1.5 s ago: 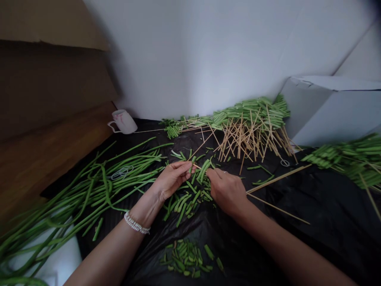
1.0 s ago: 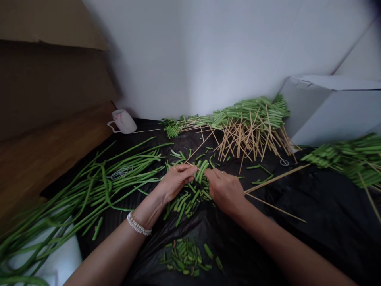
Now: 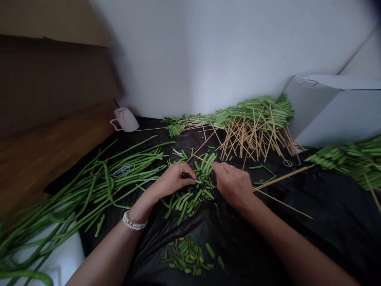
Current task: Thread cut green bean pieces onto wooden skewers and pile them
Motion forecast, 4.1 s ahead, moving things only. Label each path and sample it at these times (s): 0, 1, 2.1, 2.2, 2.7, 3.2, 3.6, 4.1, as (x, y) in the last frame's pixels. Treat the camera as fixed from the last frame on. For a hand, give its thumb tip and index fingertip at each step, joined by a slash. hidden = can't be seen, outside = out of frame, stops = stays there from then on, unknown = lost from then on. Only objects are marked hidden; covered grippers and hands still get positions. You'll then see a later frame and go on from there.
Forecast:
cut green bean piece: (195, 182) (186, 158) (189, 164) (190, 164) (197, 168) hidden hidden hidden
cut green bean piece: hidden hidden hidden hidden hidden hidden (185, 187) (190, 160)
left hand: (196, 182)/(196, 181) (186, 160)/(188, 155) (192, 162)/(191, 161) (193, 162)/(193, 163) (195, 165)/(196, 165) (178, 184)/(180, 183) (181, 189)/(181, 187) (190, 166)/(189, 162)
right hand: (219, 170)/(214, 169) (216, 175)/(210, 174) (216, 175)/(210, 175) (216, 175)/(210, 176) (216, 173)/(211, 175) (218, 171)/(213, 171) (218, 171)/(213, 172) (215, 174)/(210, 175)

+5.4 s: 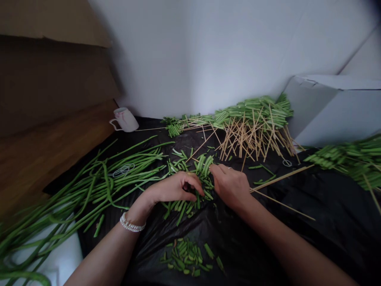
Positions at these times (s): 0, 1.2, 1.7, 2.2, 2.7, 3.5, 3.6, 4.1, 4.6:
cut green bean piece: (198, 199) (187, 165) (184, 166) (184, 166) (185, 166) (192, 170) (192, 170) hidden hidden
cut green bean piece: hidden hidden hidden hidden hidden hidden hidden (174, 203) (180, 168)
left hand: (199, 201)/(206, 197) (190, 162)/(188, 158) (188, 160)/(187, 157) (188, 161)/(187, 158) (189, 162)/(188, 159) (194, 170)/(194, 167) (193, 172)/(192, 171) (174, 200)/(171, 197) (186, 163)/(182, 167)

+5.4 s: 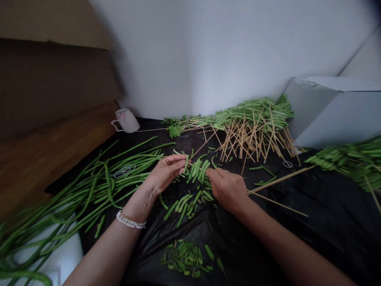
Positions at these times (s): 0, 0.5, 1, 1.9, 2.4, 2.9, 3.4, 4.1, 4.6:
cut green bean piece: (186, 164) (185, 164) (186, 165) (191, 171) hidden hidden hidden hidden hidden
curved green bean piece: (163, 201) (163, 201) (163, 201) (163, 201) (163, 201) (161, 203) (179, 167) (185, 167) (185, 166)
left hand: (188, 162)/(188, 158) (186, 162)/(185, 157) (188, 164)/(187, 158) (193, 167)/(191, 166) (179, 174)/(172, 179) (164, 194)/(164, 192) (183, 160)/(179, 155) (186, 165)/(187, 163) (187, 164)/(187, 160)

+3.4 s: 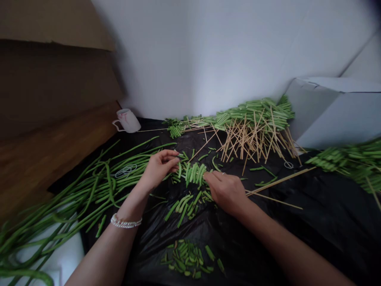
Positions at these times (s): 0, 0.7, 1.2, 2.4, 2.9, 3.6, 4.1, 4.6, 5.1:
wooden skewer with green beans: (203, 175) (203, 174) (206, 173) (205, 174) (205, 174) (198, 160) (205, 127) (242, 132) (247, 127)
curved green bean piece: (180, 167) (186, 167) (186, 166) (187, 170) (191, 171) hidden hidden hidden hidden
left hand: (184, 160)/(180, 155) (187, 165)/(188, 163) (188, 164)/(188, 160) (190, 168)/(187, 166) (193, 168)/(190, 168) (181, 155)/(179, 156) (156, 139)/(163, 139) (175, 150)/(178, 150) (179, 154)/(181, 152)
right hand: (211, 179)/(206, 181) (211, 178)/(207, 180) (212, 176)/(209, 178) (212, 179)/(208, 182) (213, 178)/(209, 181) (217, 170)/(211, 164) (234, 156)/(226, 154) (236, 146)/(233, 148) (238, 147)/(243, 140)

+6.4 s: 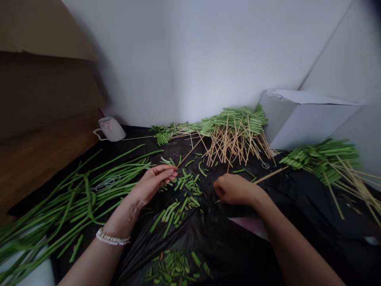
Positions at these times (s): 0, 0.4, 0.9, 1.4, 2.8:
bare wooden skewer: (265, 177) (263, 178) (247, 179) (239, 175) (249, 174)
bare wooden skewer: hidden hidden (267, 177) (267, 177) (257, 175)
left hand: (175, 171)/(177, 169) (176, 171)/(178, 170) (176, 172)/(178, 171) (186, 181)/(187, 180) (210, 181)/(212, 183)
right hand: (226, 195)/(223, 199) (224, 193)/(222, 198) (215, 186)/(211, 184) (210, 173)/(208, 175) (209, 169)/(206, 165)

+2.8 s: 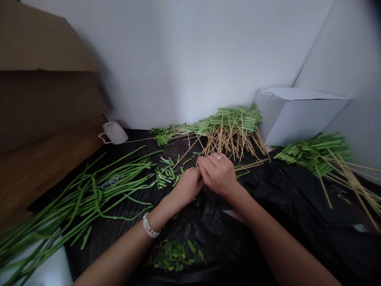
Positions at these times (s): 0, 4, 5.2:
bare wooden skewer: (237, 168) (220, 162) (222, 180)
bare wooden skewer: (244, 168) (231, 172) (231, 172)
right hand: (201, 164)/(198, 161) (211, 159)/(205, 152) (196, 170)/(194, 169)

